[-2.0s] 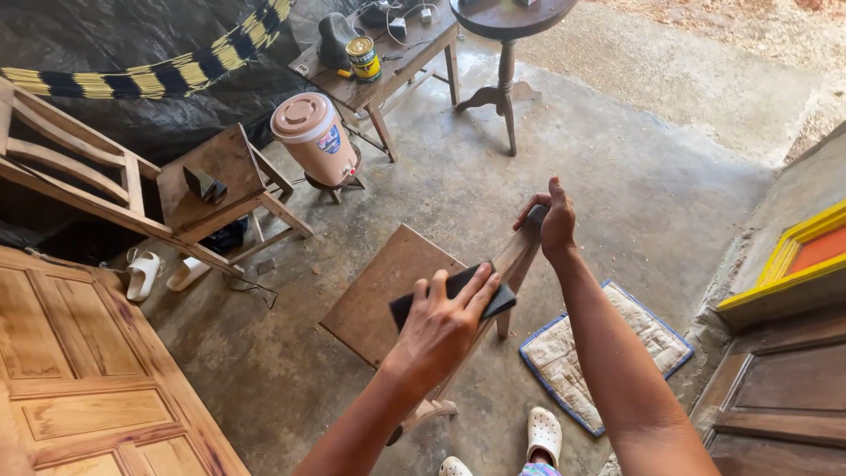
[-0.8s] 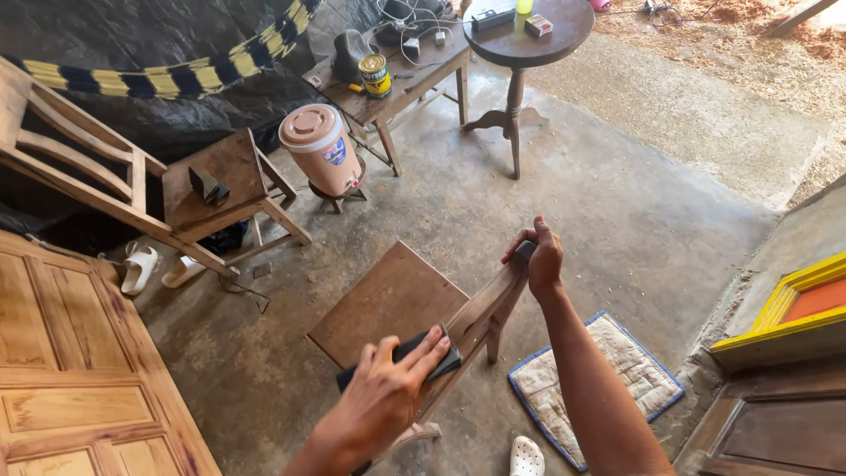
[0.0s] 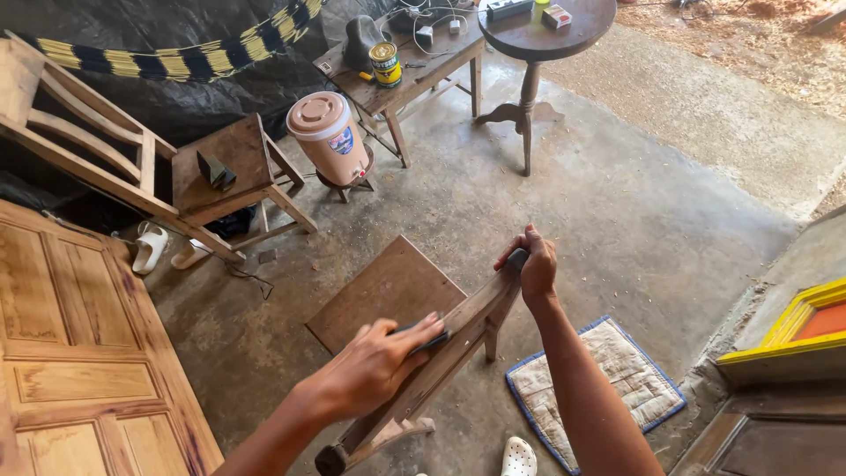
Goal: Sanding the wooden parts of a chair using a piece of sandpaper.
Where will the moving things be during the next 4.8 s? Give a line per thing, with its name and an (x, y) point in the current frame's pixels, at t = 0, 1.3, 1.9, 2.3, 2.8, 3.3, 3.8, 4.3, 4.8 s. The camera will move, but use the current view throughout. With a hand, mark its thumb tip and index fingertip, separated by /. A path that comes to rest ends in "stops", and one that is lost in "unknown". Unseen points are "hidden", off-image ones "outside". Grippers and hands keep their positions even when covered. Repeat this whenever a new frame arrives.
black sandpaper piece: (412, 345) (452, 311) (456, 288) (445, 297) (435, 310) (419, 328) (382, 367) (375, 377) (380, 372)
left hand: (424, 361)/(441, 323) (455, 321)/(472, 291) (466, 301)/(497, 277) (458, 306)/(488, 280) (443, 325)/(478, 299) (430, 344)/(462, 309) (411, 386)/(421, 345) (399, 399)/(414, 360) (405, 393)/(421, 352)
right hand: (533, 225)/(506, 256) (516, 233)/(504, 222) (513, 234)/(502, 223) (513, 233)/(500, 225) (521, 229)/(500, 243) (525, 231)/(504, 249) (523, 237)/(504, 259) (525, 243)/(502, 264) (527, 249)/(505, 268)

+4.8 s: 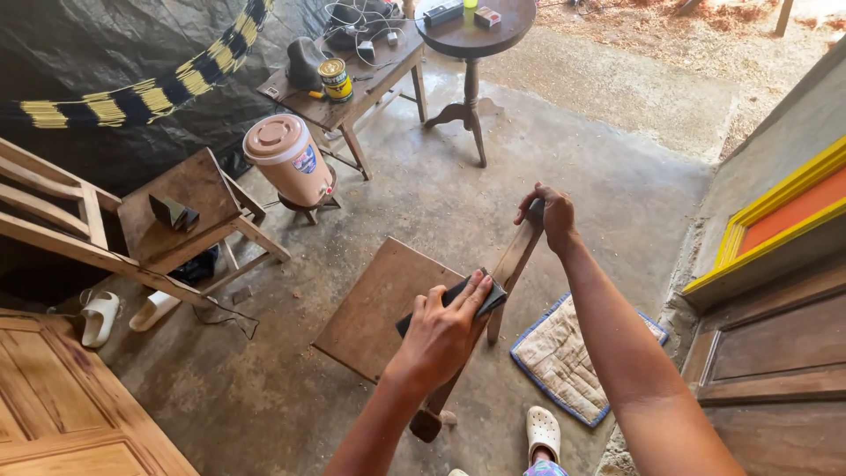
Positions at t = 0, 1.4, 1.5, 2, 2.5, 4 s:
black sandpaper piece: (452, 307) (473, 288) (464, 315) (413, 330) (344, 405) (444, 301)
left hand: (481, 318)/(485, 279) (488, 298)/(503, 256) (487, 318)/(492, 279) (451, 332)/(433, 297) (369, 417)/(358, 367) (468, 309)/(476, 270)
right hand: (540, 184)/(524, 206) (529, 180)/(521, 199) (534, 177)/(523, 198) (562, 210)/(539, 195) (507, 260)/(495, 224) (521, 175)/(511, 205)

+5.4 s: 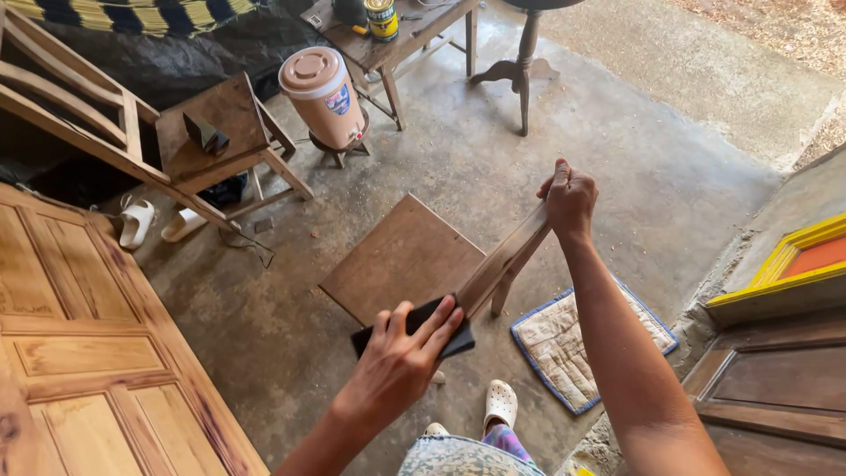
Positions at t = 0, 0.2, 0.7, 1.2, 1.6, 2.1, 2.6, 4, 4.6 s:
black sandpaper piece: (414, 333) (456, 280) (467, 272) (460, 282) (445, 284) (453, 261) (459, 256) (401, 334) (369, 373)
left hand: (438, 359)/(456, 312) (472, 302)/(496, 262) (484, 293)/(508, 252) (483, 298)/(503, 258) (463, 309)/(487, 269) (468, 288)/(494, 252) (477, 283)/(508, 254) (414, 357)/(444, 343) (373, 383)/(398, 377)
right hand: (562, 159)/(543, 191) (563, 161)/(544, 193) (563, 159)/(543, 192) (561, 159)/(543, 192) (562, 159)/(543, 192) (560, 158)/(540, 191) (571, 180)/(547, 190) (376, 397)/(428, 380) (372, 405)/(424, 392)

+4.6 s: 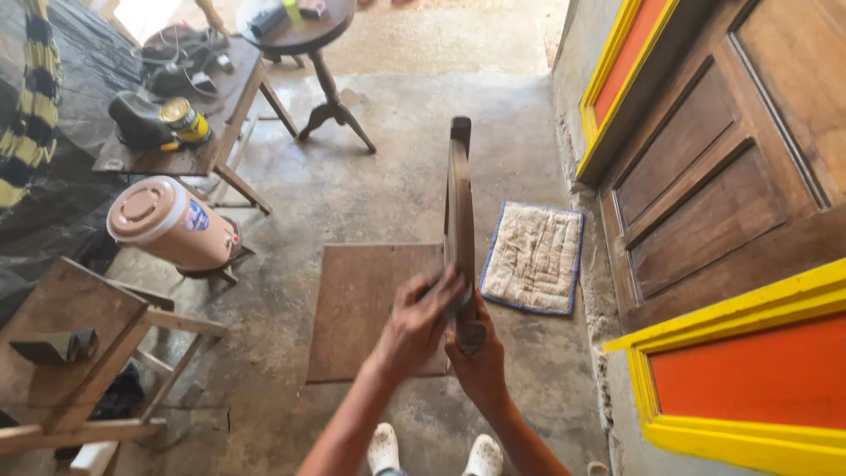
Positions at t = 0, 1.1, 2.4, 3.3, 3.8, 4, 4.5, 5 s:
black sandpaper piece: (439, 297) (412, 271) (433, 330) (415, 267) (417, 228) (419, 231) (454, 172) (449, 190)
left hand: (447, 305)/(462, 278) (430, 291)/(445, 259) (448, 341)/(457, 309) (426, 280)/(459, 250) (423, 247)/(467, 225) (428, 253)/(470, 242) (452, 200)/(500, 199) (438, 215)/(479, 229)
right hand: (452, 338)/(479, 295) (440, 325)/(466, 283) (451, 346)/(475, 294) (446, 330)/(451, 326) (451, 319)/(458, 321) (450, 319)/(456, 322) (454, 307)/(476, 280) (460, 305)/(484, 283)

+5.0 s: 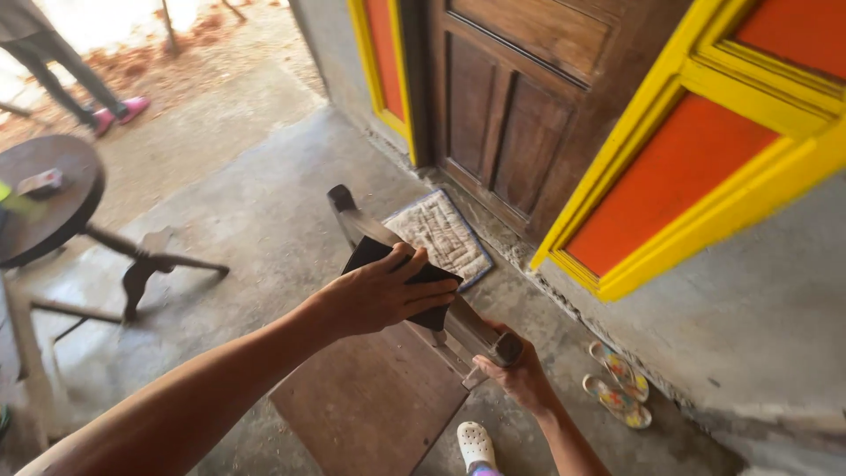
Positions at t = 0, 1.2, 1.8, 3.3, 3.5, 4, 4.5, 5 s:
black sandpaper piece: (400, 282) (395, 318) (401, 323) (407, 338) (379, 316) (406, 315) (424, 325) (417, 300)
left hand: (408, 309)/(455, 293) (392, 352)/(439, 349) (386, 357)/(430, 354) (401, 370)/(442, 361) (378, 347)/(418, 344) (391, 344)/(442, 344) (408, 363)/(460, 347) (403, 322)/(460, 336)
right hand: (477, 358)/(477, 324) (464, 384)/(482, 363) (445, 367)/(460, 348) (448, 376)/(463, 350) (448, 373)/(466, 353) (449, 373)/(464, 354) (456, 373)/(466, 358) (448, 373)/(466, 353)

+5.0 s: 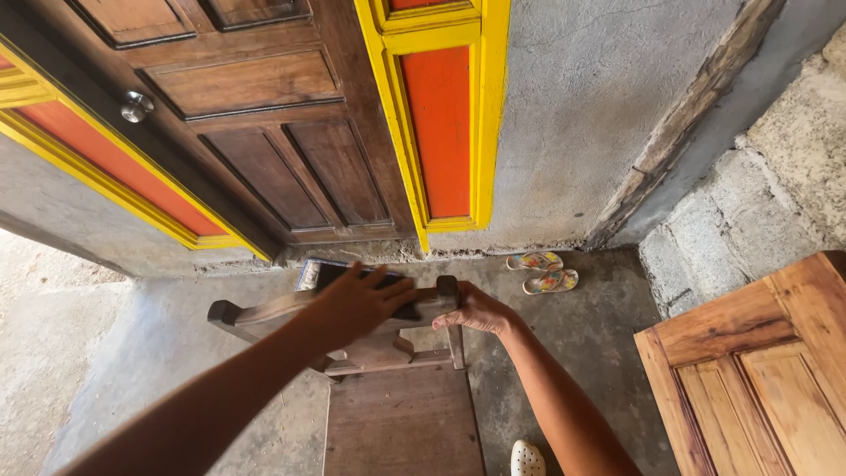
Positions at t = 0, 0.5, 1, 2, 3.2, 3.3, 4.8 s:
black sandpaper piece: (368, 292) (341, 282) (342, 294) (396, 310) (307, 458) (303, 446) hidden
left hand: (371, 320)/(421, 288) (352, 320)/(399, 292) (357, 323)/(399, 295) (410, 337)/(433, 296) (315, 451)/(303, 433) (310, 446)/(298, 426) unknown
right hand: (435, 329)/(434, 307) (436, 329)/(435, 304) (437, 326)/(436, 298) (442, 322)/(440, 302) (382, 333)/(403, 284) (333, 335)/(356, 286) (389, 312)/(395, 259)

